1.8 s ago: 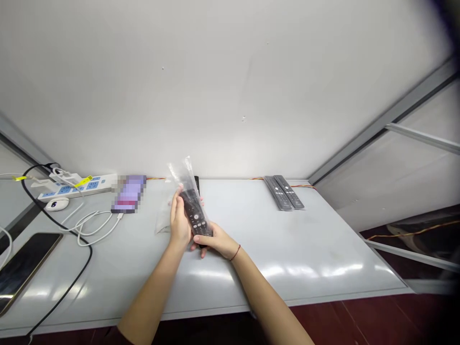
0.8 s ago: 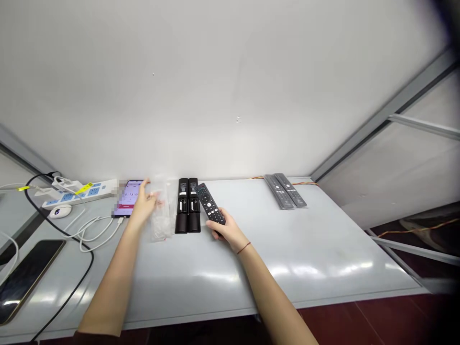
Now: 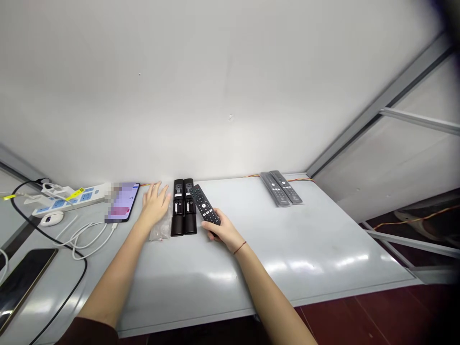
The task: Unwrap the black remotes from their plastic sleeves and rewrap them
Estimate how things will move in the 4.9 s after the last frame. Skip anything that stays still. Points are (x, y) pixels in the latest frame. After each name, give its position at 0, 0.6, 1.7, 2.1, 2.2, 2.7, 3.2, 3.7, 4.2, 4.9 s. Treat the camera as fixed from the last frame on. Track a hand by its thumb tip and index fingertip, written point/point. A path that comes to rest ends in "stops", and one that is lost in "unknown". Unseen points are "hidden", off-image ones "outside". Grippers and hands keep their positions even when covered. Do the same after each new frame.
black remote control: (206, 207) (207, 209) (203, 204) (207, 203) (209, 202) (200, 195) (217, 218) (217, 223) (216, 218) (201, 197)
black battery cover: hidden hidden (210, 222) (212, 222) (214, 222) (221, 224) (232, 214) (230, 217) (231, 217) (227, 218)
left hand: (169, 195)/(169, 187) (178, 197)/(175, 188) (193, 196)/(206, 197) (207, 202)/(211, 199) (210, 204)/(213, 201) (204, 202)/(202, 194) (221, 218)/(217, 214) (220, 223)/(214, 219) (224, 244)/(223, 245) (208, 213)/(206, 212)
right hand: (203, 223)/(207, 216) (206, 216)/(208, 215) (201, 225)/(206, 217) (209, 212)/(207, 216) (210, 211)/(208, 215) (215, 212)/(215, 213) (225, 210)/(227, 211) (226, 211)/(229, 210) (227, 210)/(228, 212) (224, 212)/(224, 213)

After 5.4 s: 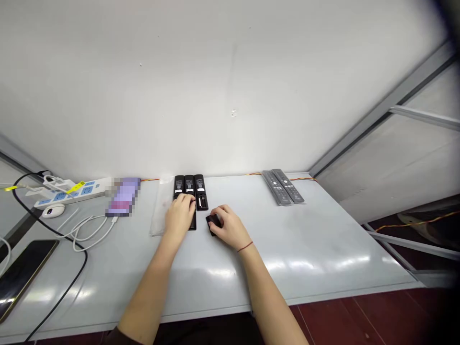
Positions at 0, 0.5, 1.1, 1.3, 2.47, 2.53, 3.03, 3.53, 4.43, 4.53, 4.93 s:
black remote control: (276, 188) (276, 188) (276, 188) (276, 188) (276, 188) (277, 188) (216, 191) (182, 196) (185, 219) (187, 216) (194, 211)
clear plastic sleeve: (277, 189) (277, 189) (277, 189) (277, 189) (277, 189) (277, 189) (218, 196) (185, 205) (180, 202) (181, 200) (186, 186)
black battery cover: (213, 222) (202, 220) stops
left hand: (193, 203)/(195, 201) (189, 226)/(194, 218) (193, 229)/(196, 221) (192, 228)/(197, 222) (208, 216)/(212, 213) (210, 216)/(214, 214) (198, 200)/(200, 194) (176, 192)/(192, 192) (170, 190)/(185, 186) (177, 191)/(185, 185) (177, 178)/(183, 171)
right hand: (212, 222)/(210, 216) (206, 231)/(200, 215) (208, 229)/(202, 217) (208, 230)/(203, 219) (275, 196)/(285, 194) (272, 196)/(281, 196) (218, 200)/(221, 202) (190, 231)/(195, 237) (188, 237)/(185, 232) (189, 232)/(187, 227) (192, 232)/(191, 222)

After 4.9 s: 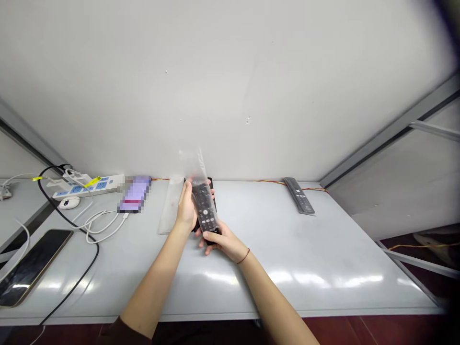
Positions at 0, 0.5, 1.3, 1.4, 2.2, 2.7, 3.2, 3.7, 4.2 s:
black remote control: (206, 214) (213, 211) (224, 205) (224, 205) (224, 205) (225, 205) (209, 209) (212, 206) (221, 201)
clear plastic sleeve: (199, 188) (157, 171) (169, 209) (170, 209) (173, 207) stops
black battery cover: hidden hidden hidden hidden hidden hidden hidden (217, 226) (225, 220)
left hand: (190, 180)/(195, 173) (147, 169)/(156, 159) (172, 190)/(171, 186) (170, 193)/(171, 187) (183, 190)/(184, 184) (192, 178)/(197, 175) (197, 186)/(201, 179) (200, 188)/(217, 192) (219, 196)/(223, 193)
right hand: (202, 234)/(200, 224) (211, 224)/(214, 225) (220, 216)/(224, 219) (219, 216)/(224, 219) (220, 215)/(223, 218) (232, 206)/(217, 211) (218, 211)/(205, 223) (214, 223)/(216, 215) (223, 209)/(221, 216)

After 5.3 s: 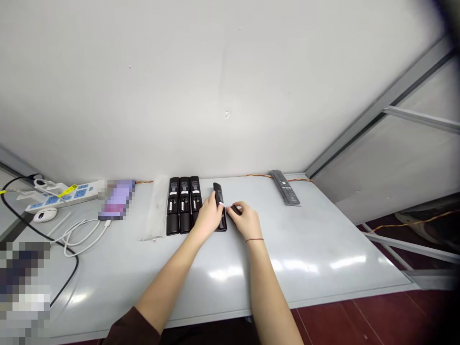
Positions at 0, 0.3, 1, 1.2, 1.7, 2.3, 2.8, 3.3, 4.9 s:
black remote control: (219, 206) (219, 208) (208, 196) (206, 194) stops
black battery cover: (236, 210) (236, 211) (232, 215) (231, 215) (229, 220) (211, 224) stops
left hand: (221, 204)/(216, 193) (221, 206)/(218, 202) (217, 214)/(215, 213) (214, 211)/(212, 211) (207, 214)/(208, 205) (205, 247)/(202, 226) (203, 247)/(199, 226) (203, 247)/(195, 226) unknown
right hand: (229, 207)/(231, 206) (230, 206)/(232, 209) (228, 208)/(230, 208) (228, 208)/(230, 209) (229, 226)/(226, 213) (219, 232)/(208, 222) (208, 233)/(203, 220) (203, 230)/(202, 223) (277, 200)/(289, 193)

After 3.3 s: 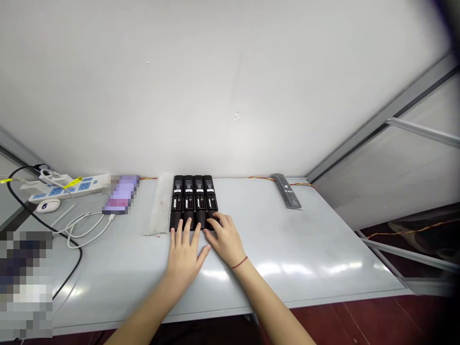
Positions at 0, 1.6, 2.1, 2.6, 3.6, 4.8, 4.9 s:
black remote control: (287, 191) (285, 190) (286, 191) (277, 183) (191, 212) (219, 197) (221, 197)
clear plastic sleeve: (287, 192) (285, 191) (287, 192) (278, 185) (185, 191) (156, 201) (157, 201)
right hand: (207, 228)/(206, 221) (279, 202)/(291, 196) (282, 202)/(290, 198) (276, 191)/(273, 196) (186, 235)/(183, 226) (212, 210)/(215, 209) (214, 208)/(218, 208)

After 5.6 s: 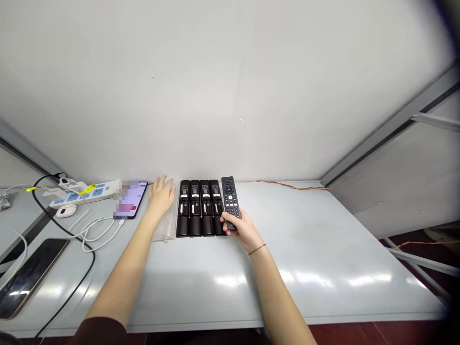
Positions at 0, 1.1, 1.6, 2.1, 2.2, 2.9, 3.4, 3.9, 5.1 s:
black remote control: (231, 202) (229, 204) (227, 203) (224, 205) (222, 206) (205, 208) (214, 204) (212, 199) (241, 219)
black battery cover: hidden hidden hidden hidden hidden (211, 229) (218, 225) (224, 226) (256, 222)
right hand: (222, 213)/(227, 213) (221, 214)/(225, 214) (219, 216)/(223, 213) (226, 206)/(221, 215) (229, 205)/(216, 216) (206, 221)/(205, 216) (216, 212)/(212, 219) (216, 214)/(215, 219) (254, 213)/(253, 213)

